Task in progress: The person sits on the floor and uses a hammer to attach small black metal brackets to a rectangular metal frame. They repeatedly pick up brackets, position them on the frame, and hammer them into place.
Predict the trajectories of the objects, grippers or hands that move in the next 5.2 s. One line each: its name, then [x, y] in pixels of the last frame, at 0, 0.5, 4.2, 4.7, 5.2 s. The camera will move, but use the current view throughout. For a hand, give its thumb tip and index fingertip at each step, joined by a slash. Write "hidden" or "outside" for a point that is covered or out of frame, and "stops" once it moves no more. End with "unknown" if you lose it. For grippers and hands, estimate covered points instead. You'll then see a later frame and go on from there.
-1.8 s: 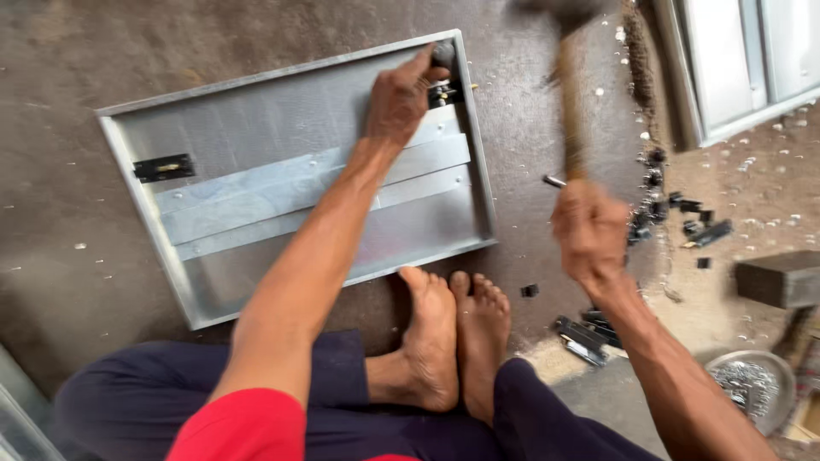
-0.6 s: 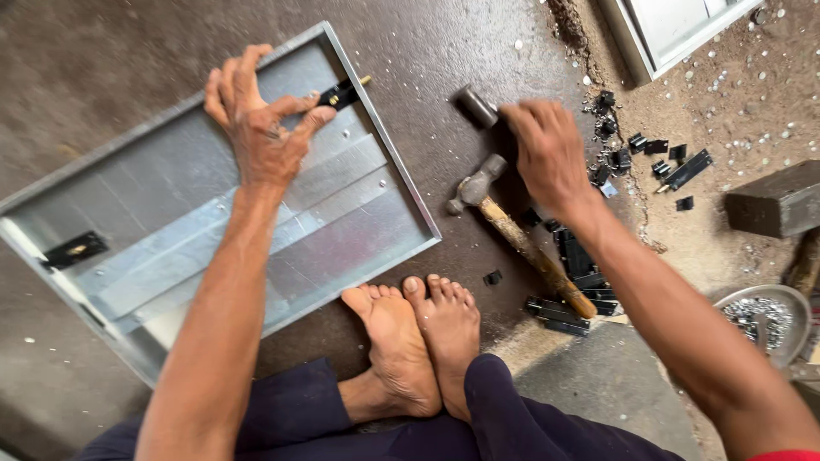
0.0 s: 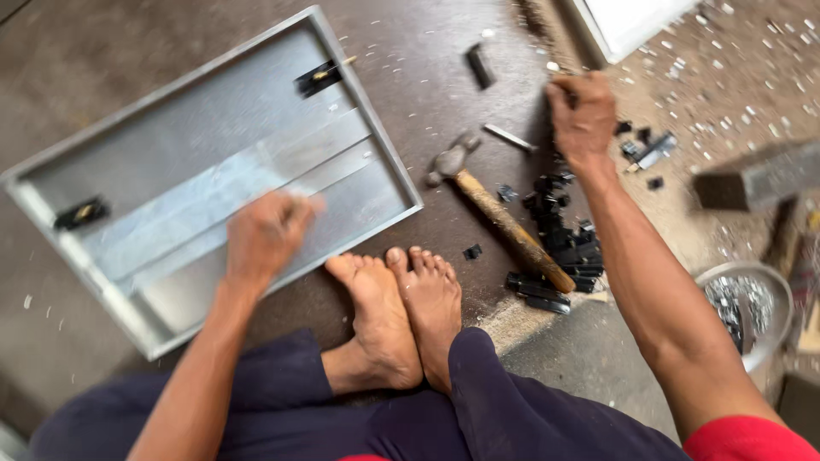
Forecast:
wooden-handled ball-peen hammer: [493, 211] [493, 211] [399, 109] [389, 124] [426, 161]
rectangular sheet-metal frame: [218, 182] [195, 164] hidden hidden hidden
left hand: [318, 204]/[303, 210] [227, 180]/[190, 201] unknown
right hand: [559, 91]/[564, 88] [382, 129]/[371, 118] [424, 170]/[439, 194] [444, 161]/[466, 178] [460, 198]/[473, 228]

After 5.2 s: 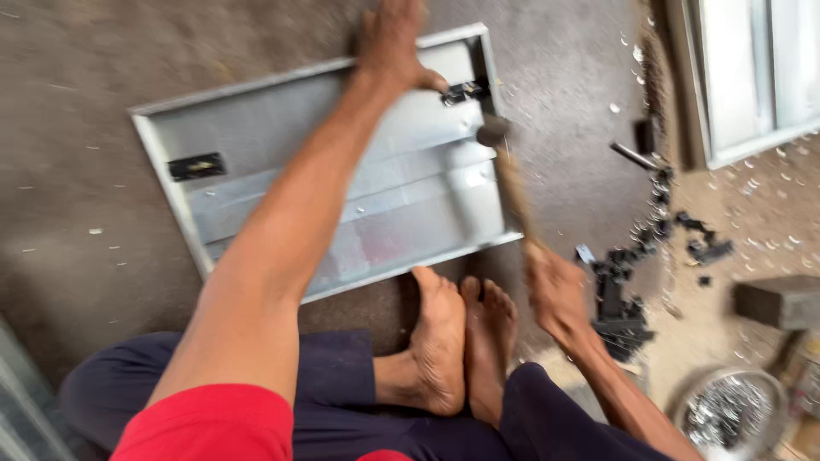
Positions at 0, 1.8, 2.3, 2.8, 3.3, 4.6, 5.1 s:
wooden-handled ball-peen hammer: [515, 199] [547, 197] stops
rectangular sheet-metal frame: [762, 70] [762, 70] outside outside [285, 156] [259, 185] [259, 185]
black latch bracket with brass pin: hidden hidden hidden hidden hidden [517, 314] [340, 217]

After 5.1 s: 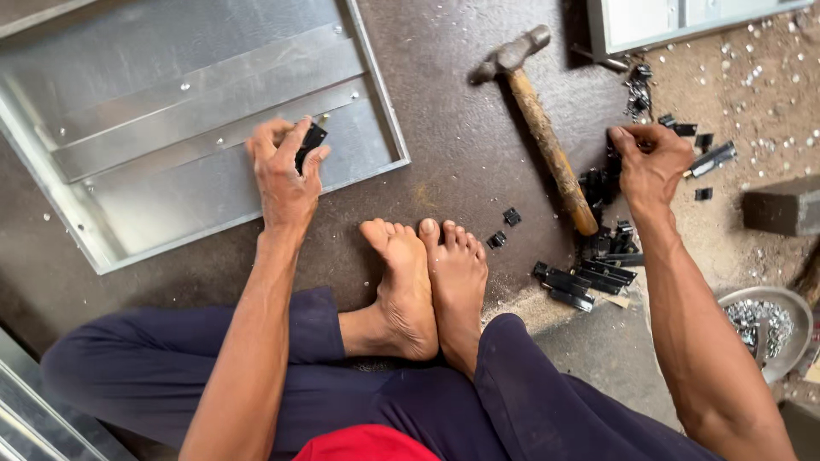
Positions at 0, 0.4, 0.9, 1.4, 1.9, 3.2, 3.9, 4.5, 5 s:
wooden-handled ball-peen hammer: [541, 134] [541, 134] [541, 134] [541, 134] [541, 134] [451, 141] [538, 176] [555, 200] [555, 186]
thin steel punch: [602, 59] [602, 59] [602, 59] [602, 59] [602, 59] [602, 59] [602, 59] [547, 103] [382, 70]
black latch bracket with brass pin: [309, 143] [301, 161] [320, 146] [374, 118] [378, 117] [395, 105] [395, 110] [396, 103] [396, 103]
left hand: [327, 153]/[307, 118] [303, 178]/[283, 149] [315, 146]/[313, 135] [370, 127]/[371, 111] [373, 126]/[369, 111] [380, 111]/[377, 108] [386, 119]/[376, 99] [507, 146]/[531, 126] [396, 77]/[397, 63]
right hand: [616, 130]/[623, 125] [628, 131]/[630, 129] [623, 116]/[613, 122] [428, 101]/[417, 91] [398, 134]/[416, 128] [471, 188]/[480, 206] [557, 211]/[570, 217] [567, 119]/[573, 120] [562, 211]/[587, 187]

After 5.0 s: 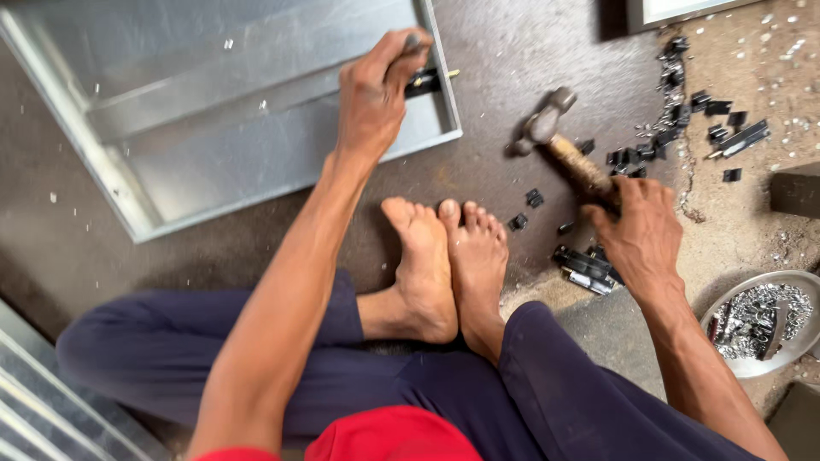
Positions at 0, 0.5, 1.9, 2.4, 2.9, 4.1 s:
wooden-handled ball-peen hammer: [583, 173] [636, 112] [688, 170] [596, 167] [592, 215] [601, 199]
thin steel punch: [411, 46] [434, 53] [522, 188] stops
short thick steel cylinder: hidden hidden hidden hidden [625, 11] [438, 11]
left hand: [425, 54]/[425, 38] [429, 64]/[438, 40] [595, 218]/[604, 224] [709, 7]/outside [566, 43]/[570, 33] [425, 15]/outside
right hand: [588, 198]/[614, 174] [632, 192]/[610, 193] [682, 229]/[668, 263] [602, 181]/[607, 172] [641, 24]/[663, 9] [612, 239]/[629, 237]

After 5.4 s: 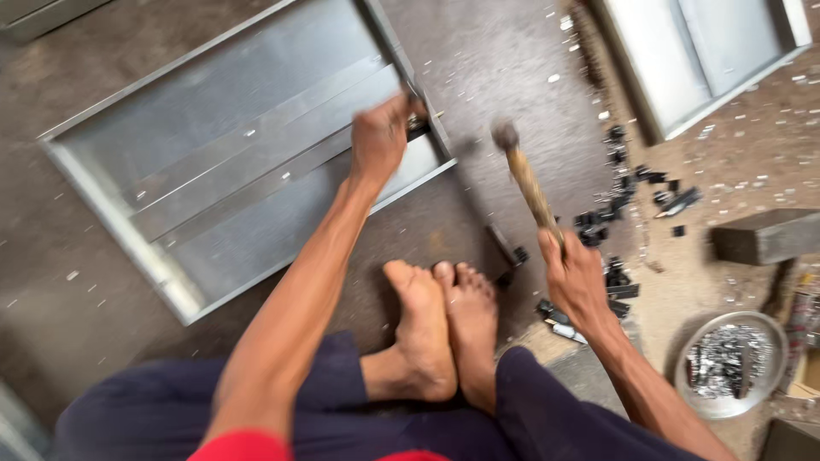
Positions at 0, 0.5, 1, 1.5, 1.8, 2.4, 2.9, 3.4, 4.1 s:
wooden-handled ball-peen hammer: [532, 192] [575, 247] [575, 247] [575, 247] [569, 240] [491, 183] [492, 177] [485, 190] [487, 183]
rectangular sheet-metal frame: [250, 154] [279, 137] [266, 157] [233, 186] [274, 182] [274, 185] [275, 186] [278, 181] [274, 169]
short thick steel cylinder: [414, 100] [555, 312] stops
left hand: [421, 110]/[424, 109] [448, 191]/[432, 177] [421, 215]/[396, 202] [402, 168]/[378, 167] [406, 203]/[394, 191] [407, 200]/[399, 194] [409, 201]/[402, 194] [409, 199]/[401, 194] [410, 177]/[401, 171]
right hand: [542, 233]/[547, 246] [639, 146]/[645, 137] [612, 164]/[607, 168] [446, 176]/[466, 134] [573, 277]/[602, 263] [512, 247]/[512, 258] [504, 235]/[508, 261] stops

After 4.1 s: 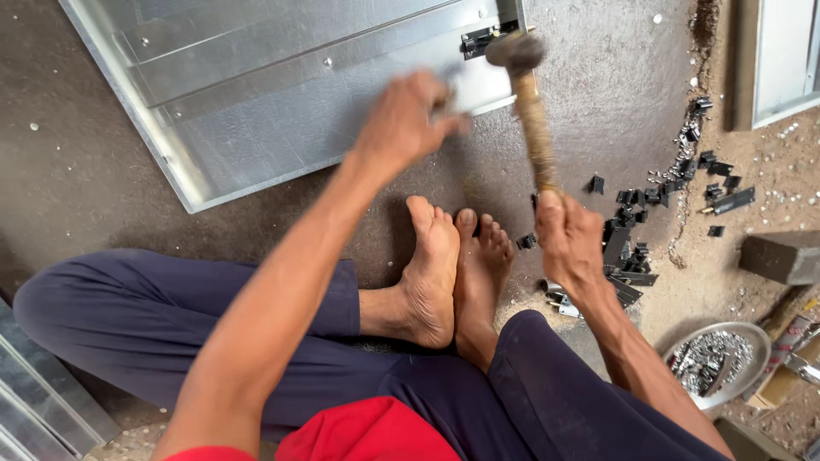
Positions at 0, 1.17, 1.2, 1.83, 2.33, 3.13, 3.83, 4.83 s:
wooden-handled ball-peen hammer: [536, 134] [528, 155] [505, 151] [597, 155] [585, 174] stops
rectangular sheet-metal frame: [301, 58] [300, 51] [299, 47] [301, 2] outside [275, 74] stops
black latch bracket with brass pin: hidden hidden hidden hidden hidden hidden [584, 295] [403, 155]
left hand: [454, 108]/[445, 99] [464, 40]/[443, 17] [462, 40]/[443, 17] [447, 108]/[428, 89] unknown
right hand: [547, 194]/[543, 223] [534, 203]/[531, 229] [536, 211]/[531, 234] [603, 206]/[616, 194] [646, 31]/[648, 14] [620, 294]/[625, 282] [623, 301]/[631, 277] [654, 182]/[649, 178]

